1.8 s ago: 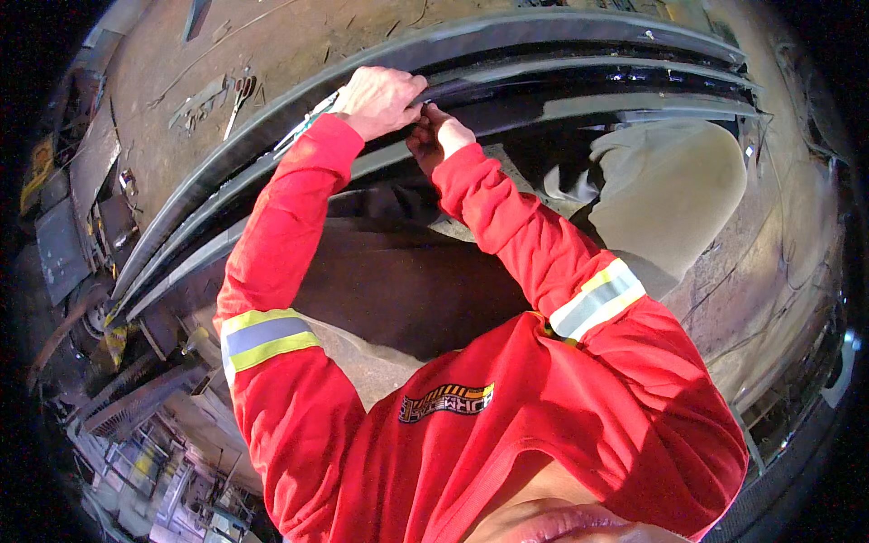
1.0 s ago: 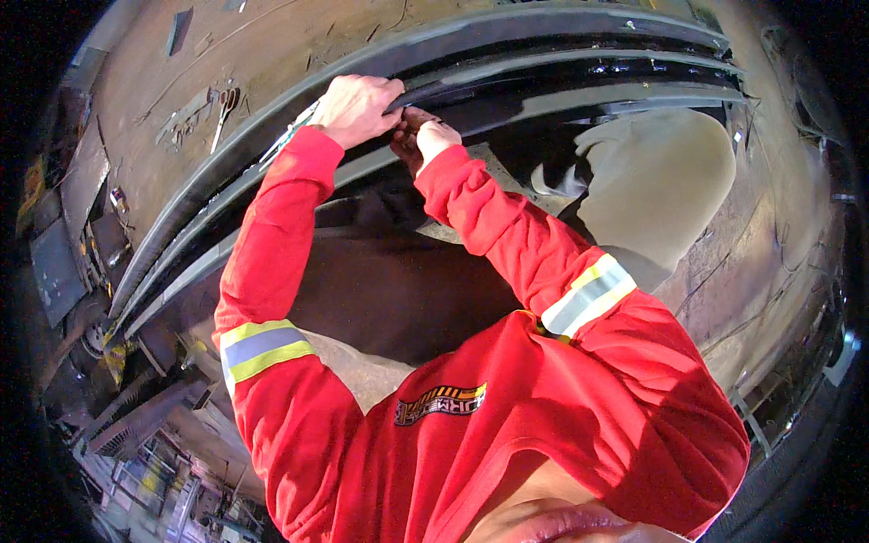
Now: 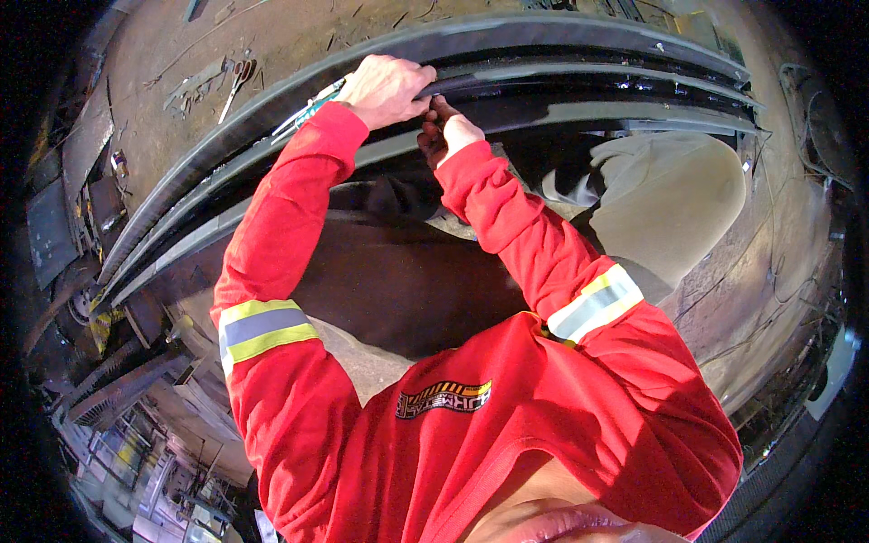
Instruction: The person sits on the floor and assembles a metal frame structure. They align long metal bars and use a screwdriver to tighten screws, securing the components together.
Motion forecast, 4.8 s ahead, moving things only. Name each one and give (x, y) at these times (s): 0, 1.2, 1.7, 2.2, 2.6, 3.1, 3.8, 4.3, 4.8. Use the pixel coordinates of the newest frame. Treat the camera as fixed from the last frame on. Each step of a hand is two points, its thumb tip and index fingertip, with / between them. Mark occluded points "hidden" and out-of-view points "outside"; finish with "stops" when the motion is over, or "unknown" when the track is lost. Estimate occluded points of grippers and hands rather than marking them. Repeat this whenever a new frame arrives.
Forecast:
left hand: (425, 97)/(415, 82) (426, 98)/(414, 83) (425, 97)/(413, 81) (425, 97)/(416, 82) (416, 98)/(416, 79) stops
right hand: (441, 96)/(433, 104) (444, 94)/(431, 105) (440, 94)/(431, 106) (436, 107)/(436, 102) (433, 112)/(437, 100) (432, 113)/(430, 108) (527, 71)/(529, 76) (552, 68)/(553, 72) (551, 70)/(565, 73)

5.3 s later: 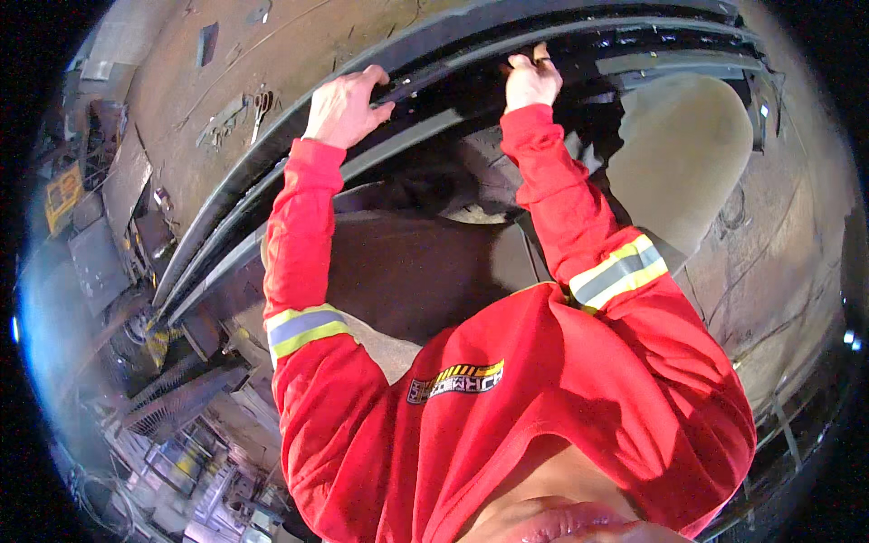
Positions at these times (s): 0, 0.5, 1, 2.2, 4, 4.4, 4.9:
left hand: (389, 101)/(381, 83) (415, 113)/(394, 119) (396, 115)/(384, 123) (466, 88)/(468, 89) (487, 85)/(485, 84) (519, 62)/(519, 62) (495, 42)/(496, 39)
right hand: (511, 56)/(521, 38) (516, 49)/(523, 41) (492, 60)/(509, 50) (570, 33)/(569, 39) (530, 62)/(533, 50) (528, 76)/(526, 59) (570, 46)/(575, 44)

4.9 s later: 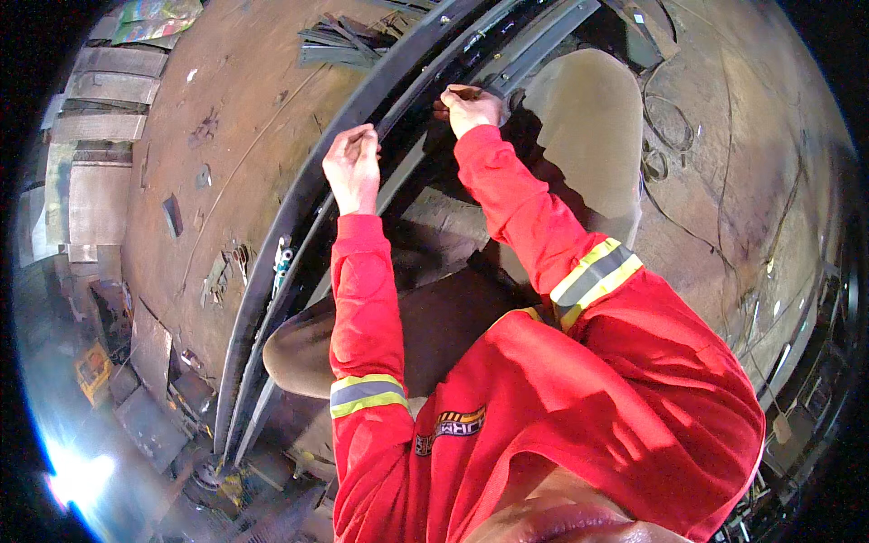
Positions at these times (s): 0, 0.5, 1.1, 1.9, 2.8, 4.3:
left hand: (372, 133)/(373, 128) (359, 136)/(361, 134) (324, 153)/(335, 151) (321, 197)/(321, 195) (401, 119)/(350, 89) (401, 108)/(352, 85)
right hand: (440, 92)/(444, 88) (440, 79)/(441, 79) (440, 74)/(439, 80) (446, 77)/(448, 75) (432, 78)/(432, 79) (438, 78)/(442, 72)

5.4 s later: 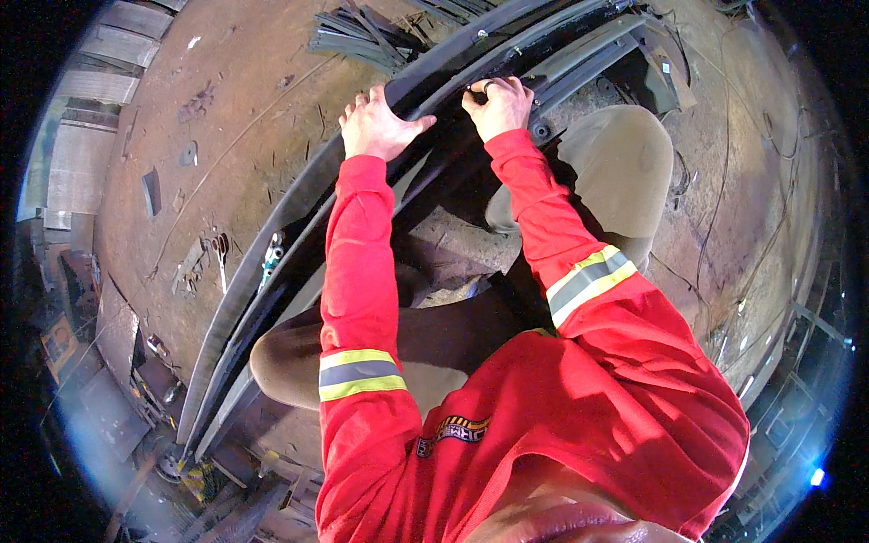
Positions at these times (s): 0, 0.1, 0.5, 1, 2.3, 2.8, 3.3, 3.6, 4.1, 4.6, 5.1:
small metal socket: (277, 238) (277, 238) (277, 238) (277, 238) (277, 238) (277, 238) (277, 238) (277, 238) (267, 234) (256, 229) (244, 224)
right hand: (466, 94)/(475, 91) (465, 93)/(475, 90) (466, 94)/(474, 90) (464, 95)/(474, 90) (467, 92)/(475, 86) (465, 96)/(475, 87) (476, 96)/(481, 83) (468, 98)/(482, 84) (479, 83)/(487, 80) stops

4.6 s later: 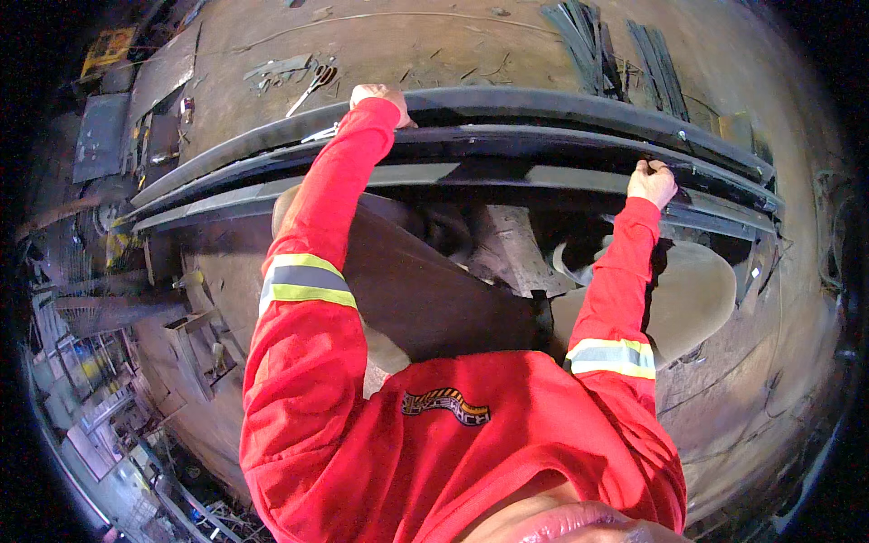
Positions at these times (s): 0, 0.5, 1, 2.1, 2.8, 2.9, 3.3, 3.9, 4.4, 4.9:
small metal socket: (414, 88) (416, 74) (462, 171) (485, 156) (477, 151) stops
left hand: (417, 126)/(387, 108) (416, 95)/(420, 79) (460, 180)/(468, 165) (474, 151)/(455, 160) (473, 148)/(456, 153) (461, 147)/(452, 149) (466, 157)/(449, 145) (473, 150)/(460, 159) stops
right hand: (639, 161)/(646, 164) (643, 157)/(648, 161) (470, 183)/(479, 168) (479, 163)/(484, 161) (479, 157)/(481, 154) (476, 157)/(481, 156) (478, 166)/(478, 158) (468, 168)/(488, 156) (467, 167)/(482, 162) (476, 165)/(479, 165)

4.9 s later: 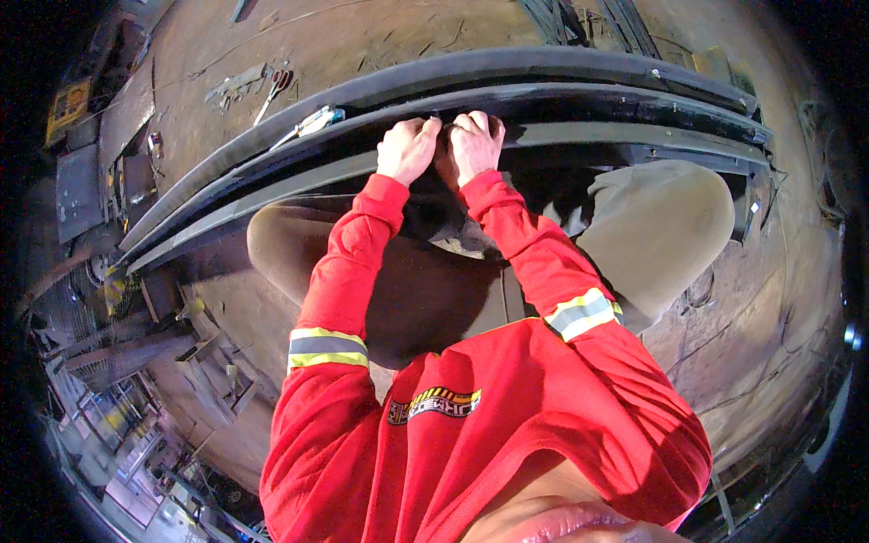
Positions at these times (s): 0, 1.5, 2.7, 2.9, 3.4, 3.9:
left hand: (437, 121)/(428, 135) (441, 122)/(424, 132) (424, 116)/(425, 110) (422, 115)/(414, 121) (422, 117)/(416, 128) (419, 108)/(411, 121)

